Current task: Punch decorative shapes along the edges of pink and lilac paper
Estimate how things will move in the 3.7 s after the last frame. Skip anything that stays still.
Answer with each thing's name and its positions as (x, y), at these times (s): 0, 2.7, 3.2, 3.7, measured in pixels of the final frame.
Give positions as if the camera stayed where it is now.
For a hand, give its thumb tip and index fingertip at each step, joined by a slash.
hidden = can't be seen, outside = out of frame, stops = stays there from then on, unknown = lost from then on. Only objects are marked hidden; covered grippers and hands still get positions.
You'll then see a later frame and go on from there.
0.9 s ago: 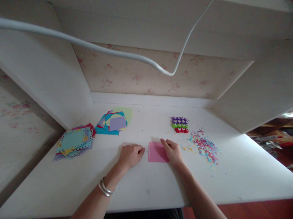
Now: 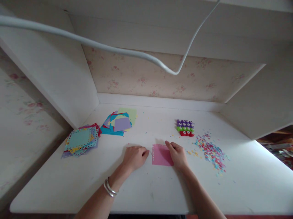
stack of punched colored papers: (81, 140) hidden (72, 137) hidden

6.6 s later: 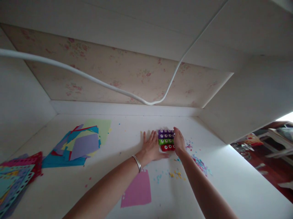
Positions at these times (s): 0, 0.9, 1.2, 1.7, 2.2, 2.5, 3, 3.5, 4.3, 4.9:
cluster of purple, green and red craft punches: (167, 139) (138, 128) (134, 122) stops
red craft punch: (174, 148) (144, 134) (138, 128) stops
left hand: (169, 155)/(161, 134) (140, 137)/(134, 122) (134, 130)/(128, 119) (125, 134)/(123, 125) (110, 175)/(112, 179) (111, 176)/(114, 180) (111, 179)/(114, 181) stops
right hand: (176, 129)/(173, 127) (147, 118)/(145, 118) (143, 113)/(140, 113) (144, 118)/(142, 119) (149, 155)/(155, 170) (150, 153)/(155, 166) (148, 153)/(152, 166) (148, 153)/(147, 165) (148, 153)/(145, 163) (134, 131)/(135, 126)

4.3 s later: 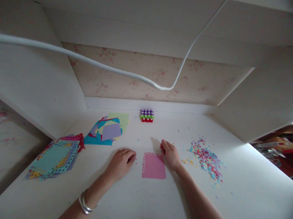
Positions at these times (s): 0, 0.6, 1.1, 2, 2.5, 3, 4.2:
pink paper square: (153, 165) (153, 165) (153, 165) (155, 165) (156, 160) (153, 161) (152, 161)
red craft punch: (151, 120) (151, 121) (154, 121) (137, 160) (138, 156) stops
left hand: (134, 156)/(136, 158) (133, 157)/(135, 159) (133, 157)/(135, 159) (137, 163)/(142, 157) (138, 160)/(139, 155) stops
right hand: (163, 139)/(160, 148) (149, 124)/(150, 119) (151, 121)/(151, 119) (155, 164)/(152, 151) (159, 152)/(157, 147) (155, 155)/(152, 153) (156, 156)/(152, 154)

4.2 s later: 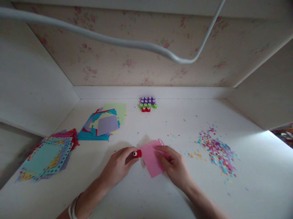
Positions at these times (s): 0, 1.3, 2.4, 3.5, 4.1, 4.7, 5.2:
pink paper square: (154, 158) (154, 158) (150, 164) stops
left hand: (137, 158)/(137, 152) (137, 158)/(138, 153) (138, 158)/(140, 152) (136, 157)/(139, 152) (137, 158)/(138, 149) (134, 151)/(136, 149) (139, 150)/(140, 149)
right hand: (158, 153)/(154, 150) (158, 153)/(154, 150) (153, 169)/(146, 161) stops

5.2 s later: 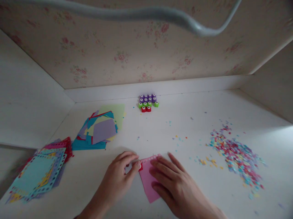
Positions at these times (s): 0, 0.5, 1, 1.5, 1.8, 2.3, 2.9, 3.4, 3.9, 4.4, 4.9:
pink paper square: (152, 178) (152, 178) (152, 178) (154, 177) (159, 173) (162, 168) (147, 170) (149, 168) (153, 174) (155, 175) (155, 175)
red craft punch: (140, 166) (140, 167) (139, 169) (137, 170) (136, 174) (143, 189) (175, 192) (173, 189) (174, 185) (173, 188) (173, 190)
left hand: (139, 162)/(141, 159) (142, 163)/(143, 165) (133, 169)/(136, 166) (134, 177)/(136, 162) (131, 183)/(139, 169) (142, 168)/(155, 169) (146, 177)/(145, 164) (152, 175)/(150, 159) (157, 180)/(154, 167) (159, 180)/(157, 165) (159, 180)/(157, 167)
right hand: (158, 185)/(148, 174) (157, 188)/(149, 176) (158, 188)/(149, 178) (159, 173)/(156, 167) (136, 186)/(134, 172) (145, 193)/(138, 192) (180, 199)/(171, 192) (179, 194)/(171, 188) (180, 191)/(176, 183) (179, 195)/(173, 188) (179, 196)/(174, 189)

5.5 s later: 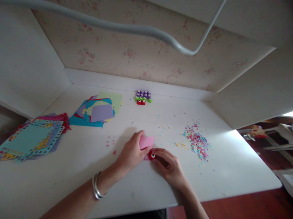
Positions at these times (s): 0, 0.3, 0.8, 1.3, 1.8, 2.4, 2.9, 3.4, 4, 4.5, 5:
pink paper square: (145, 146) (143, 147) (142, 147) (142, 147) (142, 147) (142, 147) (142, 147) (142, 147) (142, 147) (142, 147) (138, 147)
left hand: (148, 146)/(145, 131) (143, 156)/(148, 147) (141, 156)/(146, 149) (141, 156)/(145, 150) (143, 157)/(144, 150) (143, 156)/(143, 149) (142, 156)/(143, 149) (142, 155)/(144, 149) (142, 157)/(144, 150) (146, 162)/(148, 152) (143, 156)/(145, 155)
right hand: (156, 160)/(151, 155) (156, 159)/(150, 157) (155, 159)/(151, 157) (169, 155)/(165, 161) (154, 145)/(163, 163) (156, 147)/(165, 164) (153, 150)/(162, 167) (148, 151)/(157, 167) (152, 164)/(149, 155) (153, 161)/(150, 154) (152, 156)/(149, 150)

